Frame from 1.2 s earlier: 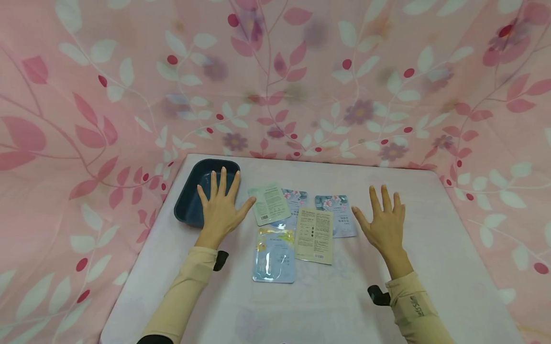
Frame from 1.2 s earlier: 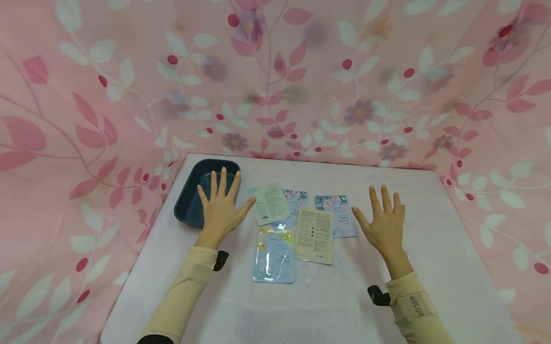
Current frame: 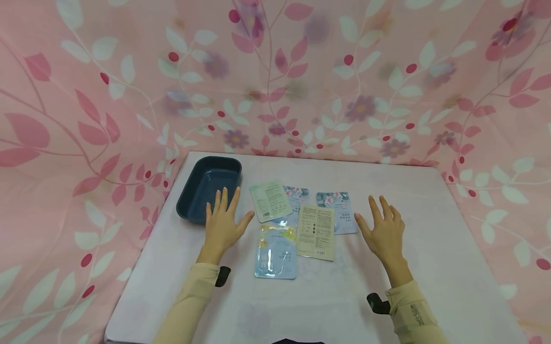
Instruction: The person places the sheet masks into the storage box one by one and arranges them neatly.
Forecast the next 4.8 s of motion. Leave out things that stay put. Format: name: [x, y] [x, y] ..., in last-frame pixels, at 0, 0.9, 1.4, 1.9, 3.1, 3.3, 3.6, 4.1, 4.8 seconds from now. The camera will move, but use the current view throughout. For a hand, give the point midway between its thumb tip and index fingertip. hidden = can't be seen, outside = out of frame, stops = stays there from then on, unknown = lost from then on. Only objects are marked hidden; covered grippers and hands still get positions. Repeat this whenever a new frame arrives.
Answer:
beige sheet mask packet: [316, 232] [316, 232] [316, 232] [316, 232] [315, 230] [315, 229] [316, 222] [300, 202] [251, 184]
left hand: [244, 201] [224, 227] [215, 225] [215, 222] [222, 222] [225, 225] stops
right hand: [363, 207] [354, 243] [348, 256] [342, 257] [328, 253] [330, 250] [331, 231] [313, 200] [263, 175]

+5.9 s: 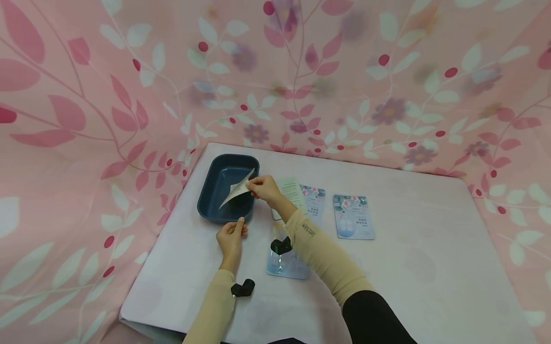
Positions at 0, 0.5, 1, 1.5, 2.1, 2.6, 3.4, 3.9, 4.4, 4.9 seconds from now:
right hand: [244, 185] [240, 199] [239, 202] [239, 203] [244, 203] [270, 201] [315, 215] [348, 226] [381, 239] [379, 243]

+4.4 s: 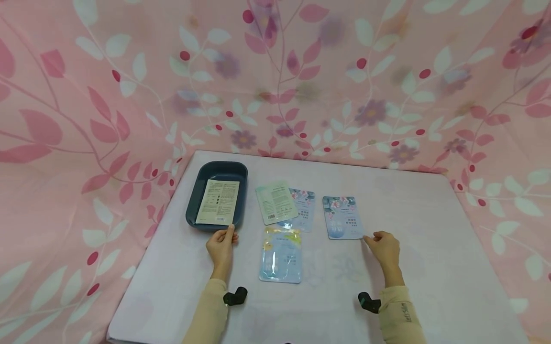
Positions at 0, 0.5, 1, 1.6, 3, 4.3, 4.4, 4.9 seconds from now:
blue floral sheet mask packet: [343, 217] [343, 217] [343, 217] [341, 216] [329, 199] [281, 193] [274, 194] [244, 192]
right hand: [370, 238] [369, 241] [363, 239] [357, 232] [342, 194] [290, 179] [284, 178] [250, 176]

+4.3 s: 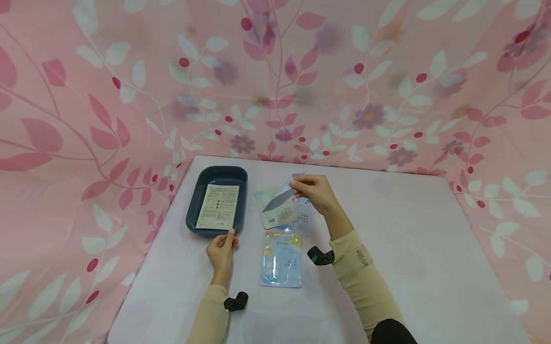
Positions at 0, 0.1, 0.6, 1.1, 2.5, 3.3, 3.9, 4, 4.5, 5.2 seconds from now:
blue floral sheet mask packet: [281, 197] [274, 198] [243, 196] [225, 203] [227, 208] [220, 212] stops
right hand: [290, 182] [283, 181] [250, 180] [227, 192] [238, 215] [251, 222] [287, 230] [293, 233] [307, 258] [306, 243]

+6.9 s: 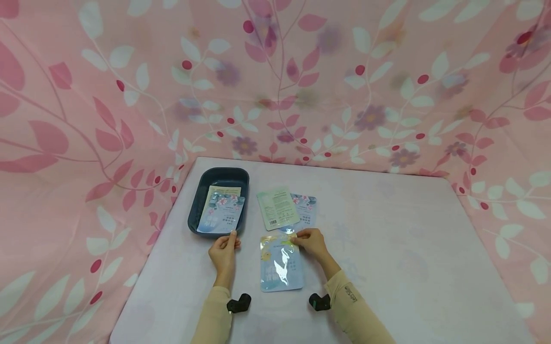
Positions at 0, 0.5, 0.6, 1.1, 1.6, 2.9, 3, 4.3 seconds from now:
blue and yellow sheet mask packet: [282, 263] [280, 264] [280, 264] [283, 258] [285, 252] [275, 224] [271, 222] [246, 204]
right hand: [292, 241] [293, 242] [293, 241] [294, 234] [292, 229] [275, 205] [272, 203] [243, 185]

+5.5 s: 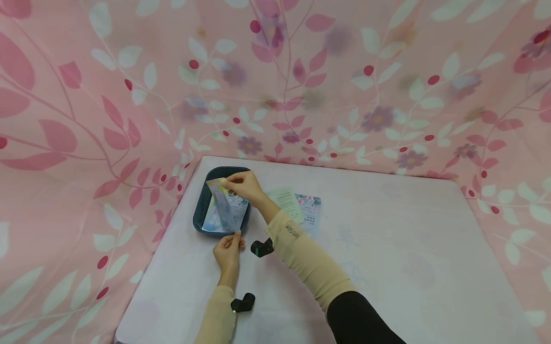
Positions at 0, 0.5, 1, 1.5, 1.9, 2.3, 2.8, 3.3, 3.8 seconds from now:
blue and yellow sheet mask packet: [224, 203] [231, 204] [238, 205] [236, 208] [235, 209] [231, 210] stops
right hand: [221, 183] [233, 184] [247, 184] [250, 190] [248, 196] [245, 200] [260, 199] [278, 200] [291, 208]

